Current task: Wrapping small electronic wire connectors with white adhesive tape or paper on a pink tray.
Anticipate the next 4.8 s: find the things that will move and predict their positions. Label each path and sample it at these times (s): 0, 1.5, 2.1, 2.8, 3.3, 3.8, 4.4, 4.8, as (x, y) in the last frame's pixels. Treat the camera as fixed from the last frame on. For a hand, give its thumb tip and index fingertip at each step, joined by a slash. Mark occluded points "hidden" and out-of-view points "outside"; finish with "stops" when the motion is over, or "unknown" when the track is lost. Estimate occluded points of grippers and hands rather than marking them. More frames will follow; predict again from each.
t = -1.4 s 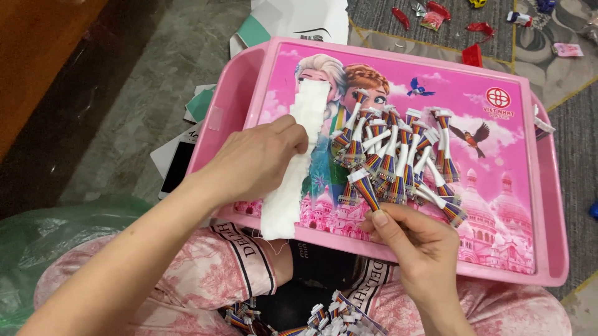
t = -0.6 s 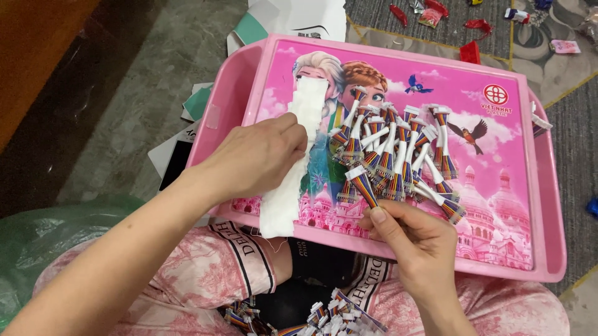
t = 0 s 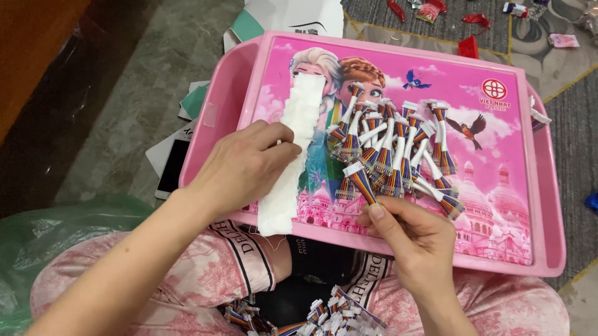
rainbow wire connector: (364, 188) (309, 158) (321, 157) (334, 162) (391, 231) (362, 243) (355, 256) (351, 273)
white tape piece: hidden (275, 166) (280, 158) (301, 198) (322, 236) (348, 286) (344, 267) (349, 270)
left hand: (288, 158)/(291, 151) (262, 144)/(262, 101) (293, 173)/(285, 161) (216, 101)/(210, 100) (321, 265)/(299, 179) (356, 296)/(344, 298) (360, 298)/(339, 298) (299, 256)/(325, 287)
right hand: (376, 214)/(370, 202) (313, 181)/(305, 190) (323, 178)/(314, 186) (331, 187)/(323, 191) (399, 242)/(383, 252) (364, 285)/(353, 251) (368, 301)/(360, 275) (368, 304)/(372, 291)

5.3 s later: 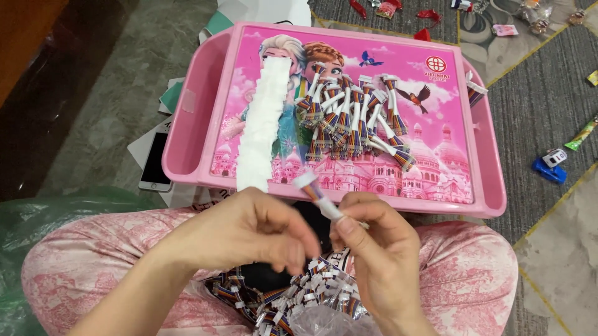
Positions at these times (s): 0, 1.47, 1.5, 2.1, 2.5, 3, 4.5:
rainbow wire connector: (327, 206) (330, 237) (330, 237) (319, 236) (322, 242) (328, 239) hidden
white tape piece: (328, 207) (323, 239) (324, 238) (318, 236) (321, 243) (327, 240) hidden
left hand: (299, 258)/(311, 256) (309, 248)/(306, 242) (310, 247)/(306, 241) (305, 241)/(291, 242) (313, 243)/(309, 234) (315, 244)/(319, 234) (323, 110)/(323, 115)
right hand: (341, 227)/(344, 218) (334, 252)/(330, 239) (332, 255)/(330, 240) (330, 251)/(330, 235) (331, 252)/(323, 242) (336, 252)/(341, 247) (386, 218)/(376, 211)

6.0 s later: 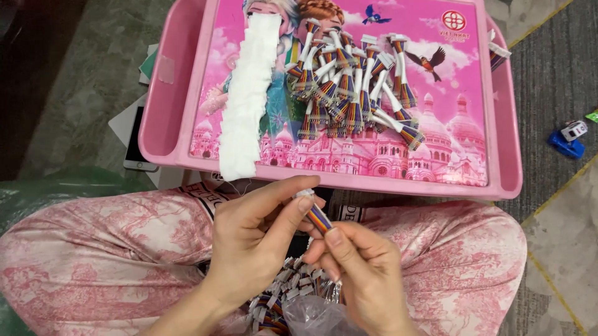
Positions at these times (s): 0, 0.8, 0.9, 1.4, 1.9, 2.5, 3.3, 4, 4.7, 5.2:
rainbow wire connector: (320, 220) (314, 261) (308, 257) (359, 131) (346, 135) (339, 135) (332, 185) (312, 187) (306, 205) (300, 216)
white tape piece: hidden hidden hidden hidden hidden hidden (289, 192) (301, 205) (303, 203) (303, 199)
left hand: (307, 206)/(316, 181) (301, 272)/(300, 266) (296, 270)/(293, 261) (227, 136)/(223, 137) (240, 134)/(235, 131) (242, 134)/(236, 138) (284, 195)/(269, 141) (303, 207)/(294, 209) (307, 176)/(304, 167) (291, 227)/(303, 214)
right hand: (333, 234)/(313, 232) (318, 279)/(307, 283) (309, 273)/(304, 282) (352, 145)/(348, 130) (342, 150)/(339, 136) (335, 149)/(332, 135) (335, 202)/(325, 186) (316, 215)/(308, 193) (312, 225)/(311, 213) (318, 236)/(319, 222)

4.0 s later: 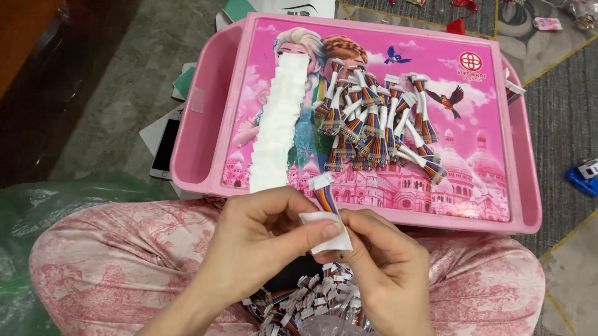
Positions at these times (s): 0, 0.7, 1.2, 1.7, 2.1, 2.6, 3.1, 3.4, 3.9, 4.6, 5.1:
rainbow wire connector: (331, 210) (325, 227) (319, 237) (322, 252) (317, 239) (324, 238) (334, 209) (356, 173) (329, 92) stops
white tape piece: (326, 231) (328, 229) (327, 225) (332, 246) (322, 236) (326, 235) (337, 209) (361, 174) hidden hidden hidden
rainbow wire connector: hidden hidden hidden hidden hidden hidden hidden hidden hidden (336, 256) (335, 242)
left hand: (328, 234)/(319, 234) (334, 204)/(329, 195) (317, 252)/(328, 239) (334, 277)/(325, 261) (316, 245)/(308, 242) (319, 236)/(308, 232) (334, 219)/(336, 218) (360, 172)/(359, 173) (341, 241)/(334, 249) (317, 246)/(325, 238) (325, 223)/(337, 202)
right hand: (338, 240)/(331, 218) (335, 250)/(336, 239) (339, 260)/(341, 247) (344, 254)/(337, 241) (338, 251)/(334, 237) (339, 249)/(332, 236) (347, 226)/(339, 212) (370, 220)/(370, 197) (398, 187)/(390, 174) (345, 238)/(324, 221) (339, 255)/(322, 262)

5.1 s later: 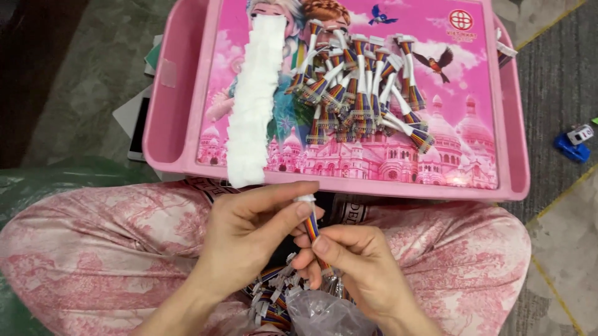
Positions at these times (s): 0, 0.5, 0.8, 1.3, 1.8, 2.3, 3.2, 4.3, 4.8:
rainbow wire connector: (314, 231) (314, 227) (316, 224) (306, 252) (340, 148) (337, 146) (333, 165) (309, 186) (305, 184)
white tape piece: hidden hidden hidden hidden hidden hidden (271, 192) (300, 205) (291, 196)
left hand: (303, 213)/(315, 189) (307, 208)/(318, 185) (306, 239)/(322, 187) (299, 262)/(296, 257) (230, 128)/(236, 118) (238, 142)/(236, 134) (263, 199)/(262, 163) (310, 207)/(300, 212) (311, 210)/(293, 215)
right hand: (319, 245)/(302, 253) (321, 243)/(305, 245) (325, 243)/(310, 239) (315, 268)/(304, 274) (340, 170)/(336, 153) (339, 169)/(337, 152) (336, 186)/(321, 178) (321, 217)/(309, 194) (322, 224)/(316, 207)

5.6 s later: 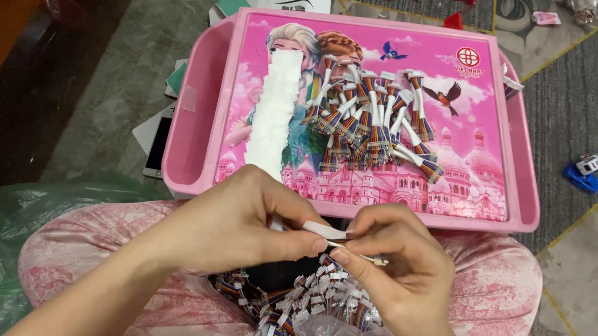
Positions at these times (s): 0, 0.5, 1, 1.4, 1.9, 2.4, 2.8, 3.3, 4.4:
rainbow wire connector: (332, 243) (329, 241) (320, 240) (322, 243) (331, 243) (324, 214) (325, 224) (328, 216) (357, 99)
white tape piece: (325, 230) (329, 241) (320, 240) (322, 243) (330, 242) (326, 222) (327, 231) (328, 224) (357, 98)
left hand: (308, 249)/(325, 251) (308, 259)/(311, 250) (305, 241)/(304, 235) (306, 248)/(310, 232) (316, 239)/(320, 231) (324, 218)/(331, 223) (319, 216)/(327, 218) (329, 218)/(331, 216) (319, 268)/(311, 272)
right hand: (337, 261)/(352, 256) (348, 251)/(339, 237) (332, 254)/(330, 239) (334, 256)/(327, 242) (337, 255)/(331, 221) (327, 244)/(330, 233) (342, 228)/(322, 224) (327, 242)/(322, 223) (394, 238)/(382, 230)

